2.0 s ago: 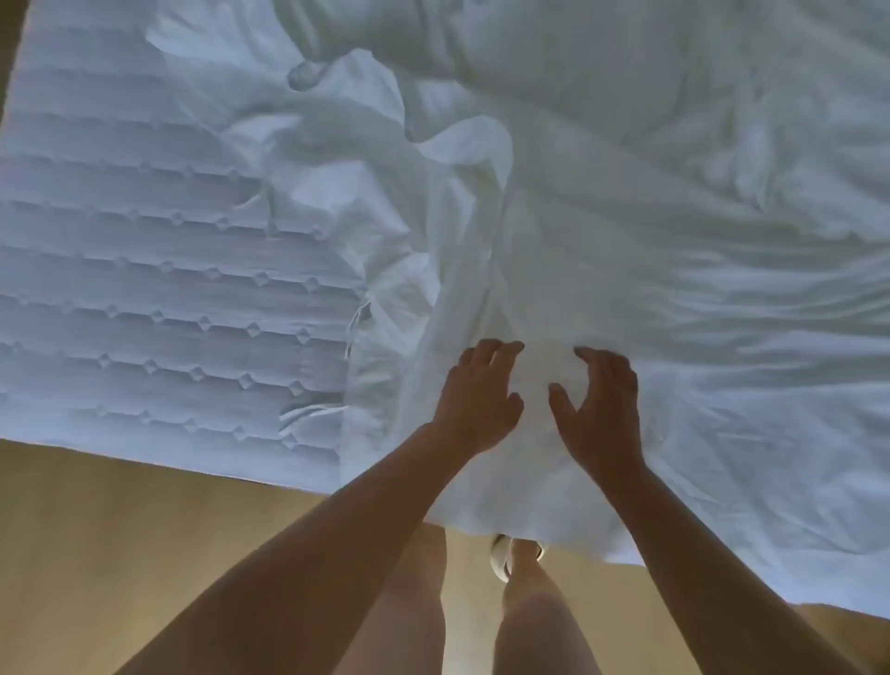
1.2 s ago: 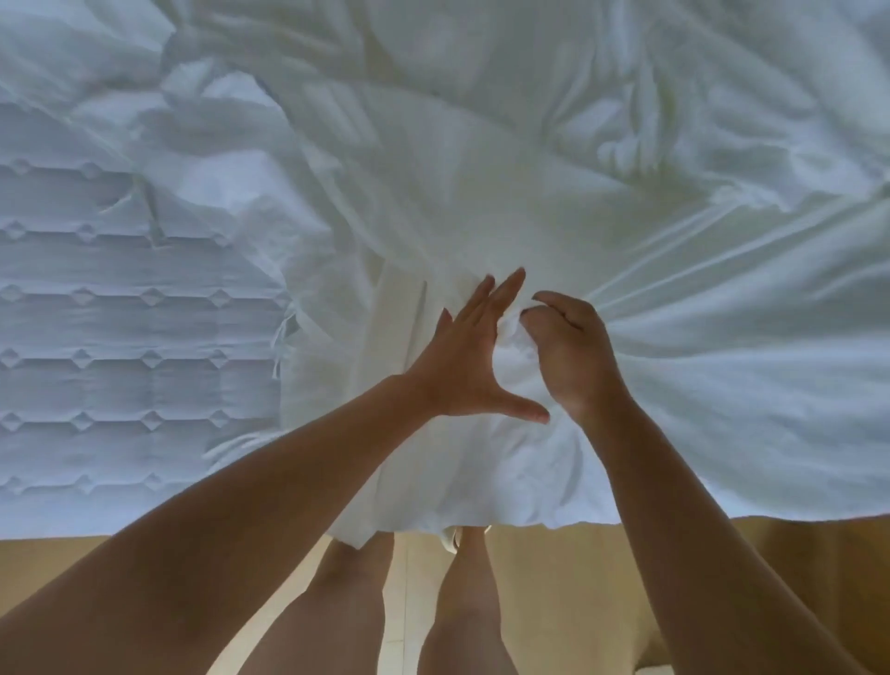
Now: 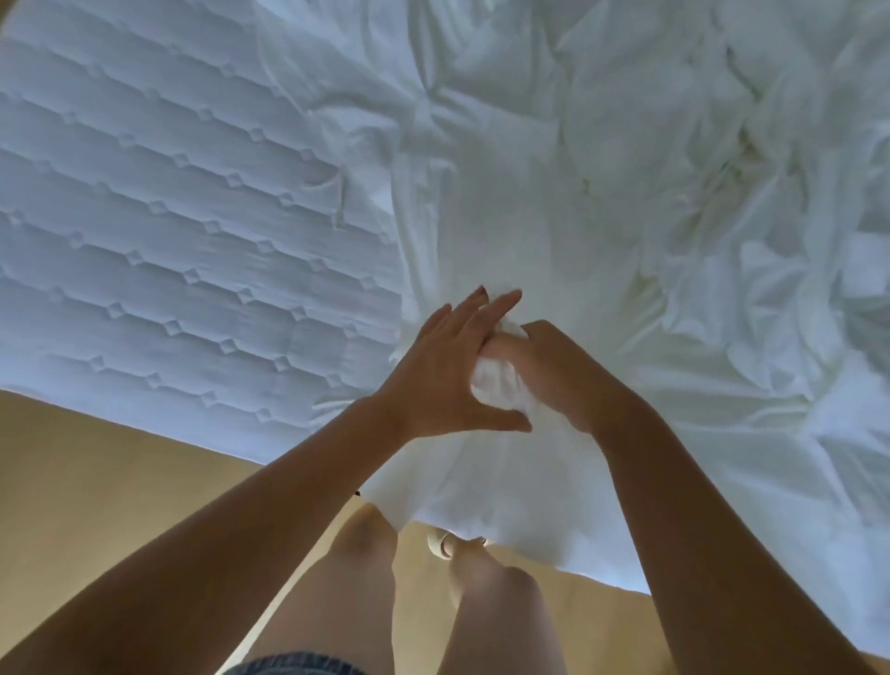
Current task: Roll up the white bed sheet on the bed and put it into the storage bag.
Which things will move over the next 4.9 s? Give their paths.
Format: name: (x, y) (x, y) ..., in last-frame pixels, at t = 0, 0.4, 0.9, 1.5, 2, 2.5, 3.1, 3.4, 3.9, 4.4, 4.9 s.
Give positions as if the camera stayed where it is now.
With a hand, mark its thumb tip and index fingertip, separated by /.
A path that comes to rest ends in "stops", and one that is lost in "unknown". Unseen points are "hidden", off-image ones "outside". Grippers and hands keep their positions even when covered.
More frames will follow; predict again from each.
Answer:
white bed sheet: (556, 237) (606, 271) (701, 221) (746, 230) (724, 245) (740, 249) (728, 227) (699, 229) (695, 219) (727, 207) (692, 212)
left hand: (537, 422)/(520, 283) (608, 406)/(621, 399) (692, 558)/(808, 47) (760, 489)/(755, 468) (703, 623)/outside (774, 522)/(749, 453) (650, 630)/outside (682, 489)/(704, 382) (808, 532)/(768, 347) (833, 451)/outside (699, 539)/(707, 487)
right hand: (472, 339)/(474, 366) (582, 447)/(627, 368) (525, 269)/(494, 280) (722, 664)/outside (870, 448)/(766, 434) (837, 660)/outside (758, 451)/(710, 453) (800, 518)/(764, 425) (732, 463)/(767, 358) outside/(837, 439) (717, 505)/(762, 368)

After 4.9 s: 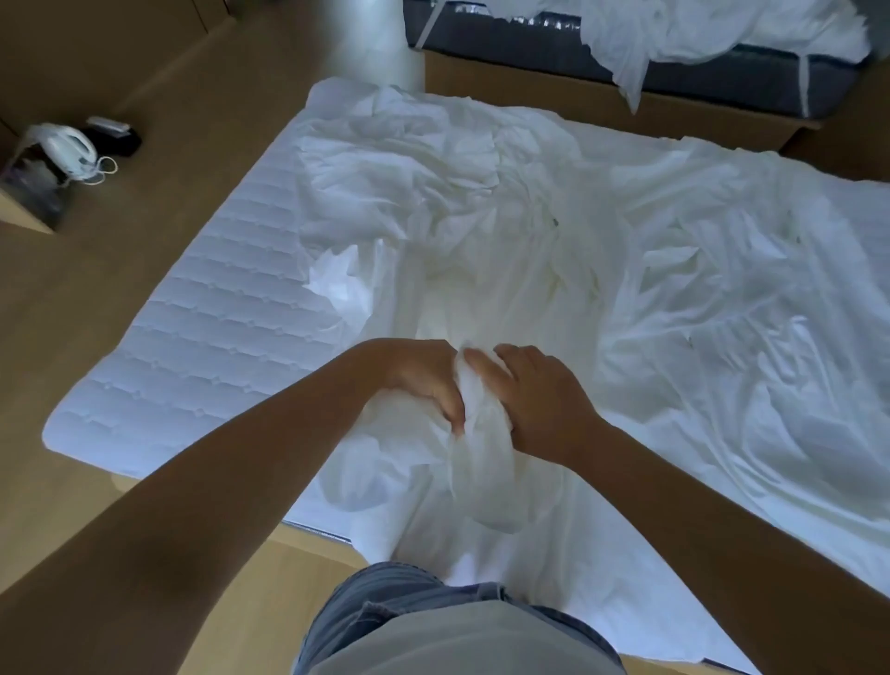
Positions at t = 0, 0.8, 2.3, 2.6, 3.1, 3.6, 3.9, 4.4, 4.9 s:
white bed sheet: (494, 306) (475, 352) (453, 344) (444, 357) (429, 394) (422, 387) (435, 371) (443, 357) (433, 388)
left hand: (461, 430)/(464, 407) (437, 476)/(445, 410) (424, 397)/(439, 339) (409, 411)/(427, 382) (380, 493)/(407, 458) (388, 480)/(412, 413) (416, 422)/(437, 372) (422, 386)/(444, 346) (391, 454)/(414, 435)
right hand: (477, 420)/(475, 352) (471, 446)/(486, 412) (448, 393)/(450, 350) (444, 421)/(440, 401) (409, 490)/(410, 440) (424, 451)/(433, 392) (427, 467)/(443, 392) (439, 396)/(454, 356) (421, 444)/(435, 406)

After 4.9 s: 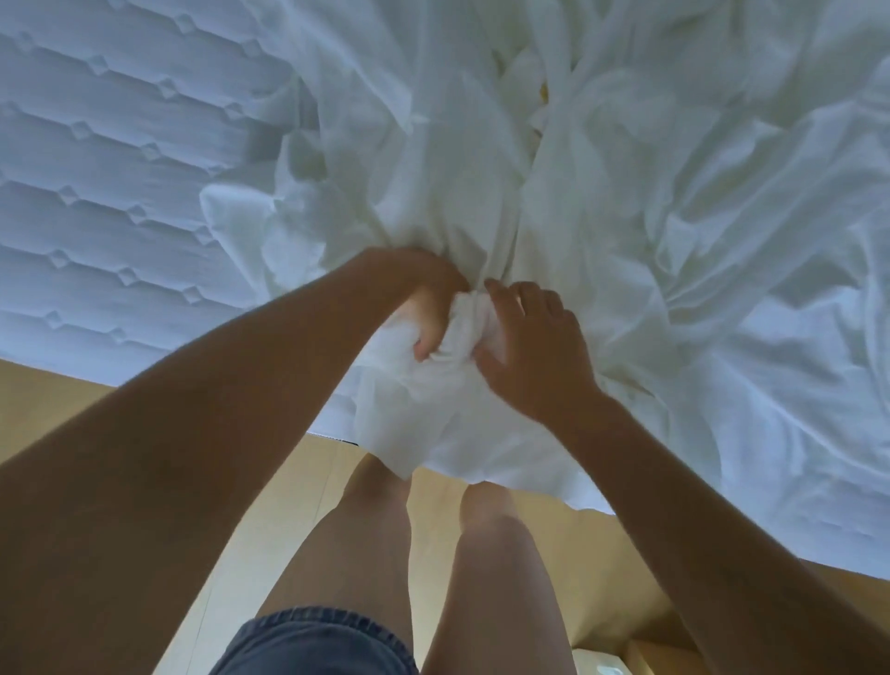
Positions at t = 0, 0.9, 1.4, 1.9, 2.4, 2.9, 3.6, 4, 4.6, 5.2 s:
white bed sheet: (494, 244) (544, 190) (548, 138) (487, 250) (486, 274) (505, 195) (518, 97) (516, 125) (413, 316) (466, 347)
left hand: (422, 360)/(453, 315) (497, 259)/(514, 188) (497, 190)/(505, 163) (421, 402)/(427, 369) (455, 367)/(494, 333) (483, 241)/(480, 145) (515, 153)/(529, 63) (509, 158)/(482, 123) (430, 358)/(473, 254) (454, 375)/(453, 326)
right hand: (472, 345)/(496, 277) (501, 332)/(527, 222) (520, 284)/(560, 162) (488, 404)/(466, 336) (519, 341)/(549, 297) (500, 285)/(518, 148) (513, 195)/(540, 52) (523, 192)/(538, 77) (437, 374)/(477, 280) (470, 414)/(499, 284)

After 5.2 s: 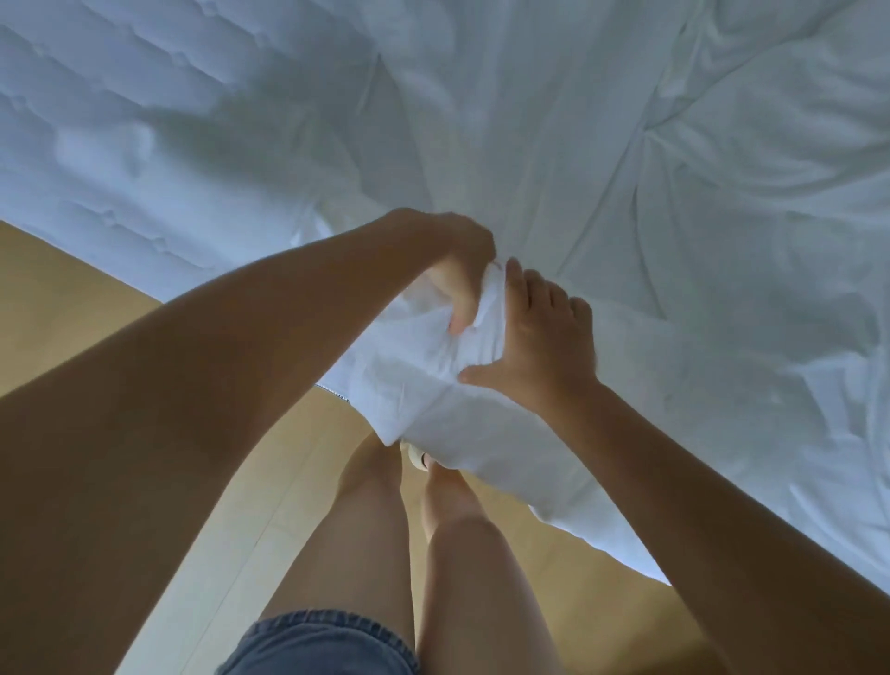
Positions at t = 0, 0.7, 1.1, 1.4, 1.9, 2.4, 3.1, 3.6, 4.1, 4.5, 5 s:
white bed sheet: (473, 313) (394, 314) (424, 312) (550, 312) (606, 410) (606, 371) (595, 387) (588, 402) (569, 360) (493, 323) (455, 334)
left hand: (456, 335)/(465, 294) (290, 233)/(232, 283) (377, 216)/(357, 195) (572, 263)/(587, 231) (611, 365)/(607, 358) (619, 313)/(627, 191) (561, 419)/(629, 313) (527, 417)/(609, 333) (523, 413)/(596, 329) (481, 372)/(498, 293) (477, 299)/(371, 245)
right hand: (463, 378)/(516, 262) (412, 384)/(436, 277) (420, 391)/(426, 311) (449, 382)/(482, 353) (540, 447)/(631, 372) (507, 424)/(593, 319) (516, 421)/(597, 342) (665, 449)/(643, 497) (652, 292)/(648, 312) (479, 241)/(499, 229) (442, 331)/(473, 308)

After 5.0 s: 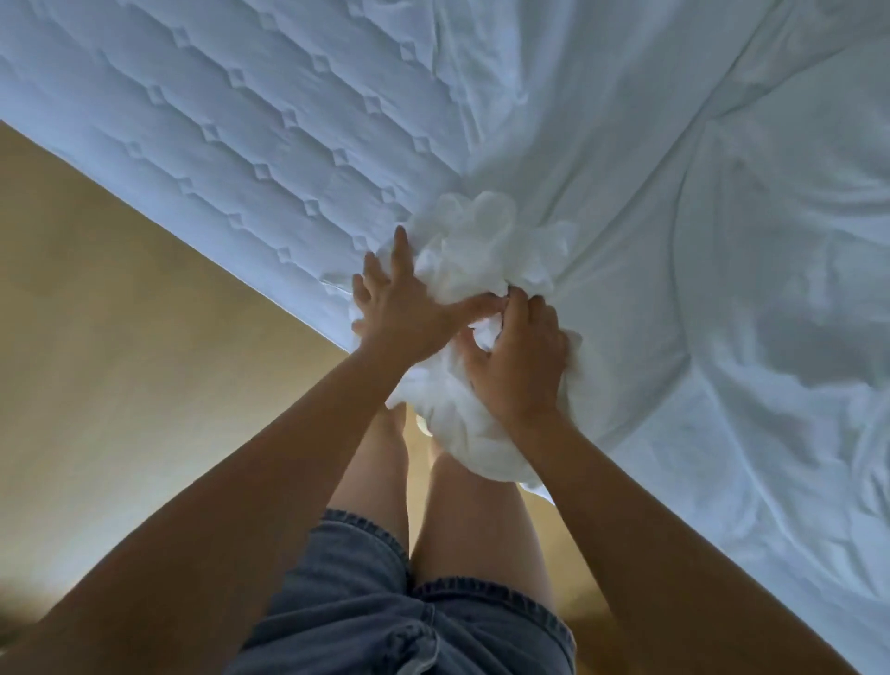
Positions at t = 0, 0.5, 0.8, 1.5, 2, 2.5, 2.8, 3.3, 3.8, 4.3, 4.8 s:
white bed sheet: (473, 327) (444, 380) (450, 371) (449, 381) (462, 376) (456, 375) (468, 369) (467, 365) (473, 386) (228, 453) outside
left hand: (499, 297)/(399, 223) (432, 393)/(377, 298) (444, 365)/(402, 266) (420, 350)/(390, 258) (449, 337)/(405, 278) (444, 382)/(412, 290) (469, 350)/(397, 260) (477, 336)/(424, 266) (455, 353)/(421, 298) (50, 452)/(110, 346) outside
right hand: (460, 326)/(494, 302) (409, 418)/(451, 308) (419, 408)/(473, 340) (452, 409)/(550, 381) (493, 395)/(584, 417) (439, 366)/(562, 398) (477, 381)/(574, 405) (513, 382)/(555, 415) (512, 432)/(559, 422) (363, 515)/(447, 383) outside

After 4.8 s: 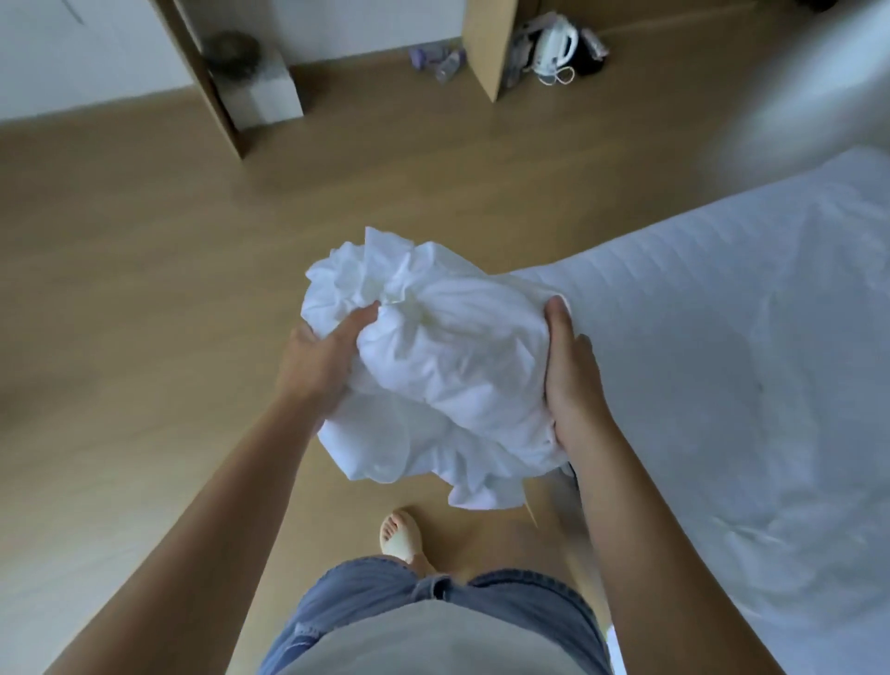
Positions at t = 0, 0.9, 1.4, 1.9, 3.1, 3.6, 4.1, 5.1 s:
white bed sheet: (438, 362) (411, 14) outside outside outside outside outside outside
left hand: (377, 305)/(381, 307) outside outside outside outside outside outside outside
right hand: (563, 296)/(560, 326) outside/(485, 16) outside outside outside outside outside outside

